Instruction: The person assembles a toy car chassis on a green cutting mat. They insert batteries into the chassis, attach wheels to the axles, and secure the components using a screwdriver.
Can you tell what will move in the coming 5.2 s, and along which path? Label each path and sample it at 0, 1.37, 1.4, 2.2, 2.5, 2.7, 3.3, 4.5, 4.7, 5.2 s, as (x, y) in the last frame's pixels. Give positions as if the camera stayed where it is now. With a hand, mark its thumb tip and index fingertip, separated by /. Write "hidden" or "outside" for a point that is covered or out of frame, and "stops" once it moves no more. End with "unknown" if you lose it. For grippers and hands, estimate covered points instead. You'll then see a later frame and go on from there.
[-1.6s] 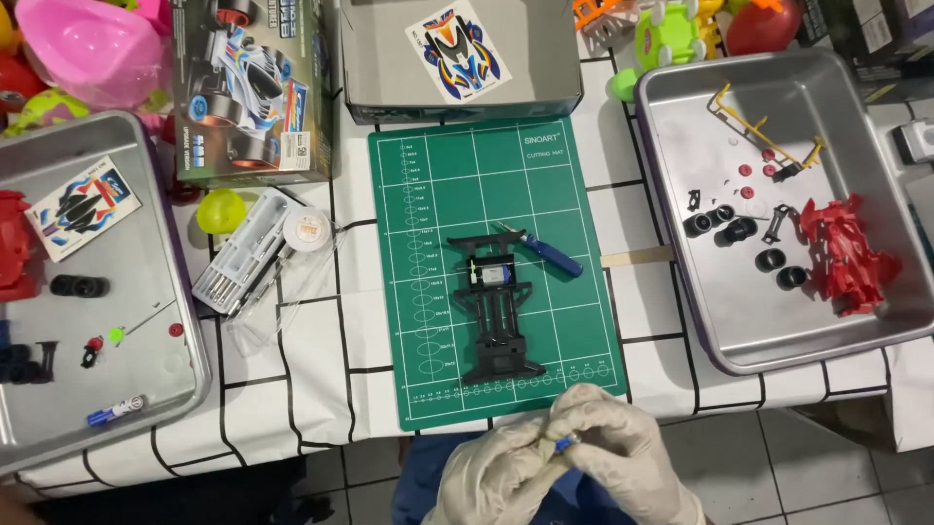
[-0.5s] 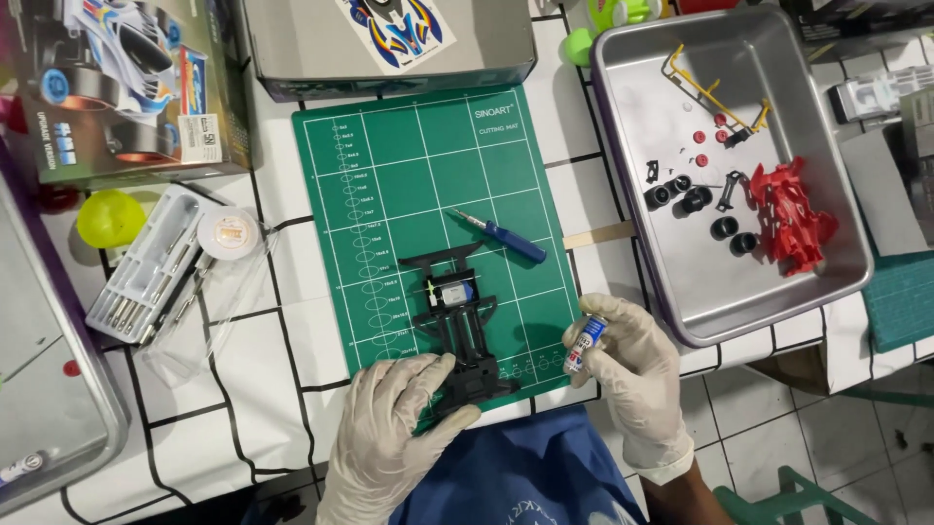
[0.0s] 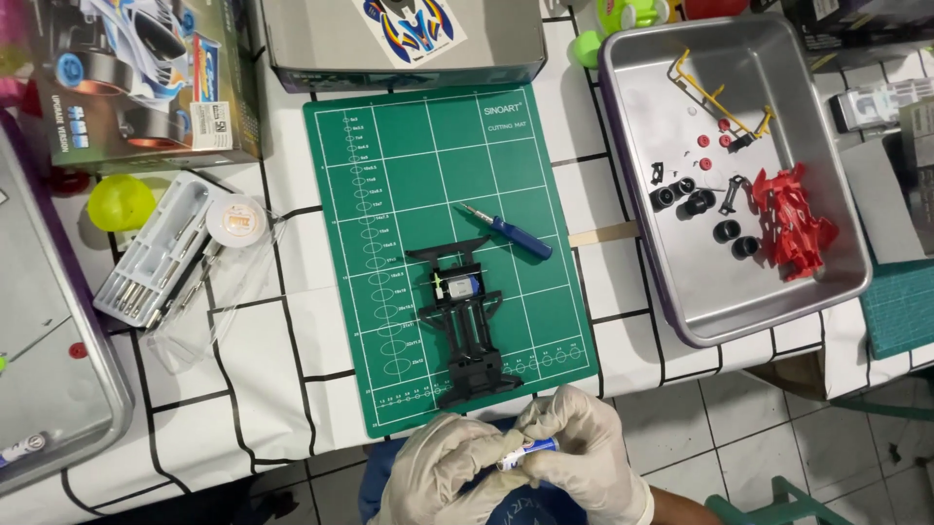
blue and white AA battery: (527, 454) (478, 321) (478, 321) stops
left hand: (525, 464)/(499, 440) (501, 392)/(442, 357) (502, 393)/(442, 357) (498, 386)/(450, 362) (496, 384)/(448, 360) (490, 379)/(447, 361) (479, 371)/(450, 357) (504, 404)/(443, 364) (291, 424)/(219, 421) (4, 484)/outside
right hand: (522, 458)/(538, 435) (465, 343)/(461, 308) (465, 343)/(461, 309) (473, 336)/(476, 328) (471, 341)/(464, 303) (470, 345)/(461, 298) (469, 343)/(460, 304) (523, 336)/(492, 310) (560, 364)/(551, 325) (583, 394)/(569, 362)

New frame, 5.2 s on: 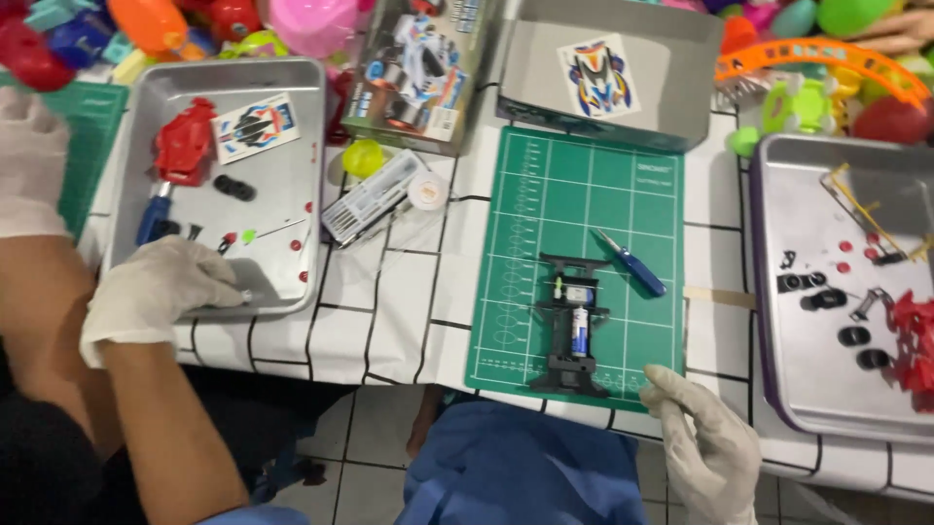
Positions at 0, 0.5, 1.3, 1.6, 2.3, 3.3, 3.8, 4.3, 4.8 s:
blue and white AA battery: (241, 296) (344, 335) (526, 403) (548, 388) (546, 395) (545, 391) (545, 397) (549, 402) (549, 405)
left hand: (237, 305)/(233, 291) (238, 283)/(226, 288) (535, 379)/(540, 367) (580, 371)/(555, 334) (574, 368)/(553, 338) (576, 379)/(550, 343) (572, 380)/(550, 350) (576, 381)/(555, 353) (576, 386)/(555, 357)
right hand: (665, 403)/(661, 369) (691, 391)/(687, 361) (603, 315)/(598, 279) (581, 316)/(585, 288) (575, 341)/(579, 308) (572, 346)/(579, 307) (570, 341)/(576, 317) (582, 330)/(589, 319) (587, 318)/(599, 323)

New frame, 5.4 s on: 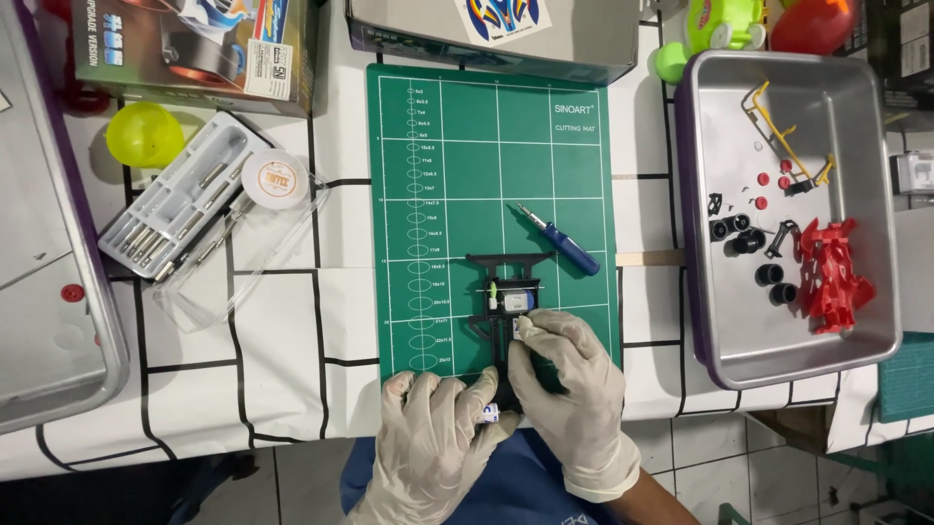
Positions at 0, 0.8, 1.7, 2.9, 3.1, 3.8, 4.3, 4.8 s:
blue and white AA battery: (520, 330) (527, 352) (524, 340) stops
blue and white AA battery: (489, 414) (484, 396) (589, 433) (563, 448) (562, 444) (524, 491) (546, 424) (527, 386)
left hand: (514, 402)/(489, 375) (496, 400)/(463, 390) (539, 479)/(531, 460) (526, 464)/(520, 445) (509, 461)/(519, 449) (513, 472)/(523, 438) (507, 451)/(494, 441) (540, 424)/(489, 382)
right hand: (517, 337)/(521, 336) (535, 363)/(530, 342) (613, 429)/(617, 405) (570, 450)/(594, 402) (568, 447)/(587, 401) outside/(544, 479) (539, 449)/(555, 377) (528, 407)/(518, 359)

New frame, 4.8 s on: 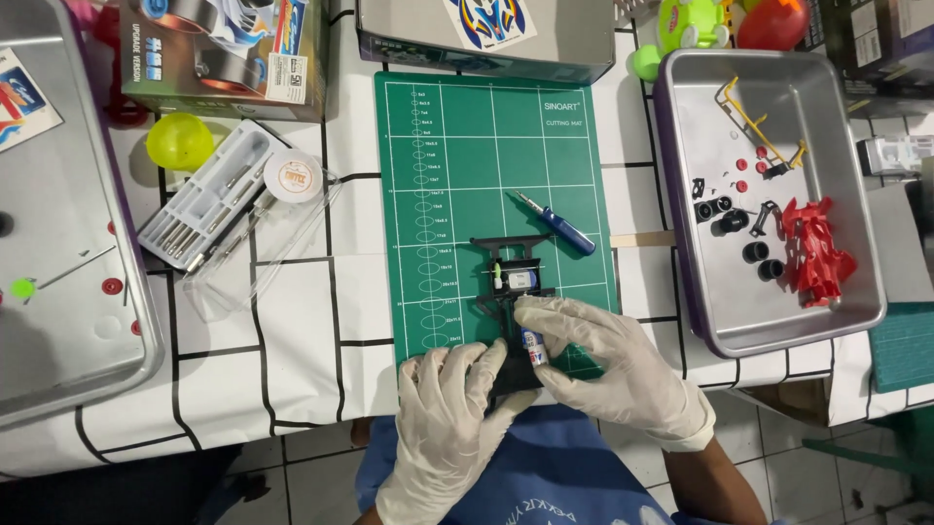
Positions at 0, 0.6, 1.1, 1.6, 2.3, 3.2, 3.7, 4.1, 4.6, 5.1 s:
black toy car chassis: (509, 311) (510, 305) (514, 307) (515, 308) (514, 319) (527, 329) (528, 330) (535, 338) (548, 360) (461, 307)
blue and white AA battery: (528, 314) (528, 314) (528, 314) (528, 314) (528, 314) (543, 337) (545, 340) (550, 355) (516, 332) (485, 312)
blue and white AA battery: (533, 344) (512, 318) (510, 309) (512, 315) (517, 325) (525, 339) (527, 340) (532, 359) (499, 340) (469, 322)
left hand: (547, 383)/(498, 345) (545, 381)/(500, 344) (543, 377)/(498, 347) (545, 384)/(500, 349) (547, 381)/(499, 335) (538, 354)/(525, 335) (549, 357)/(524, 344) (573, 370)/(554, 333) (512, 336)/(515, 356) (505, 323)/(476, 305)
right hand: (535, 366)/(523, 319) (513, 347)/(517, 323) (519, 349)/(509, 329) (556, 358)/(512, 334) (558, 322)/(569, 277) (553, 348)/(543, 332) (563, 351)/(551, 337) (570, 370)/(561, 345) (583, 403)/(564, 325) (596, 345)/(608, 310)

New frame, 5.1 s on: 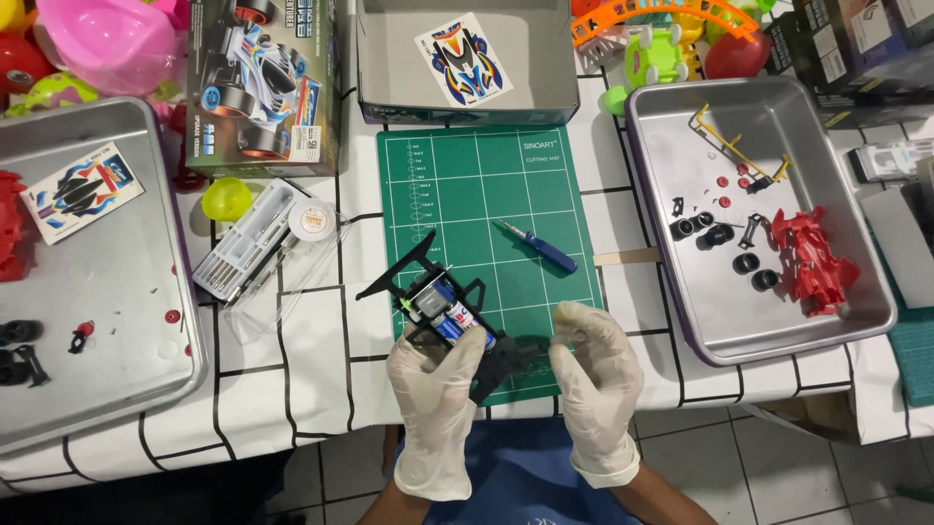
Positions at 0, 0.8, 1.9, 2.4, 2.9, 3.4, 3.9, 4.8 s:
black toy car chassis: (451, 322) (507, 347) (491, 294) (500, 308) (509, 314) (491, 304) stops
blue and white AA battery: (470, 324) (517, 337) hidden hidden hidden hidden hidden hidden
blue and white AA battery: (454, 332) (500, 347) hidden hidden hidden hidden hidden hidden
left hand: (482, 331)/(458, 316) (489, 349)/(512, 334) (510, 316)/(509, 300) (476, 362)/(451, 374) (501, 338)/(475, 381) (498, 329)/(497, 298) (475, 349)/(443, 376) (479, 337)/(497, 322)
right hand: (558, 344)/(566, 312) (552, 355)/(504, 344) (531, 306)/(539, 251) (513, 315)/(557, 258) (522, 313)/(563, 269) (529, 320)/(558, 286) (521, 317)/(541, 281) (515, 322)/(540, 306)

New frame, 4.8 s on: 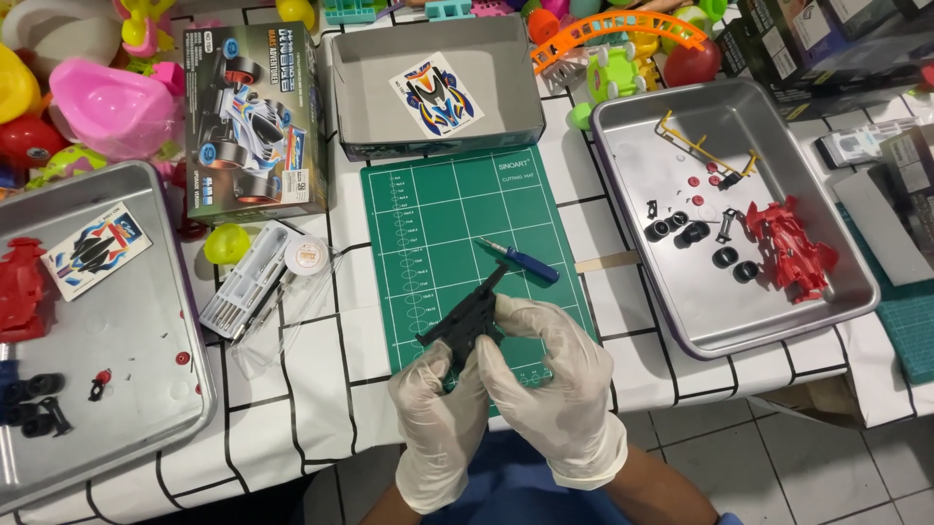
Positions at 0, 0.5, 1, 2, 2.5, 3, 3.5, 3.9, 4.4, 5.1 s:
black toy car chassis: (467, 324) (484, 334) (484, 334) (491, 341) (486, 354) (486, 351) (491, 347) (493, 346) (491, 345) (496, 324)
left hand: (464, 351)/(481, 335) (496, 353)/(466, 326) (496, 352)/(467, 327) (458, 373)/(474, 340) (495, 363)/(451, 359) (485, 369)/(459, 348) (490, 361)/(466, 350) (490, 363)/(470, 354) (495, 360)/(470, 334) (479, 335)/(478, 301)
right hand: (484, 332)/(503, 314) (494, 332)/(503, 295) (491, 328)/(505, 294) (501, 344)/(507, 349) (503, 355)/(512, 350) (491, 364)/(500, 361) (489, 355)/(508, 348) (498, 353)/(515, 349) (500, 353)/(510, 351) (541, 336)/(538, 308)

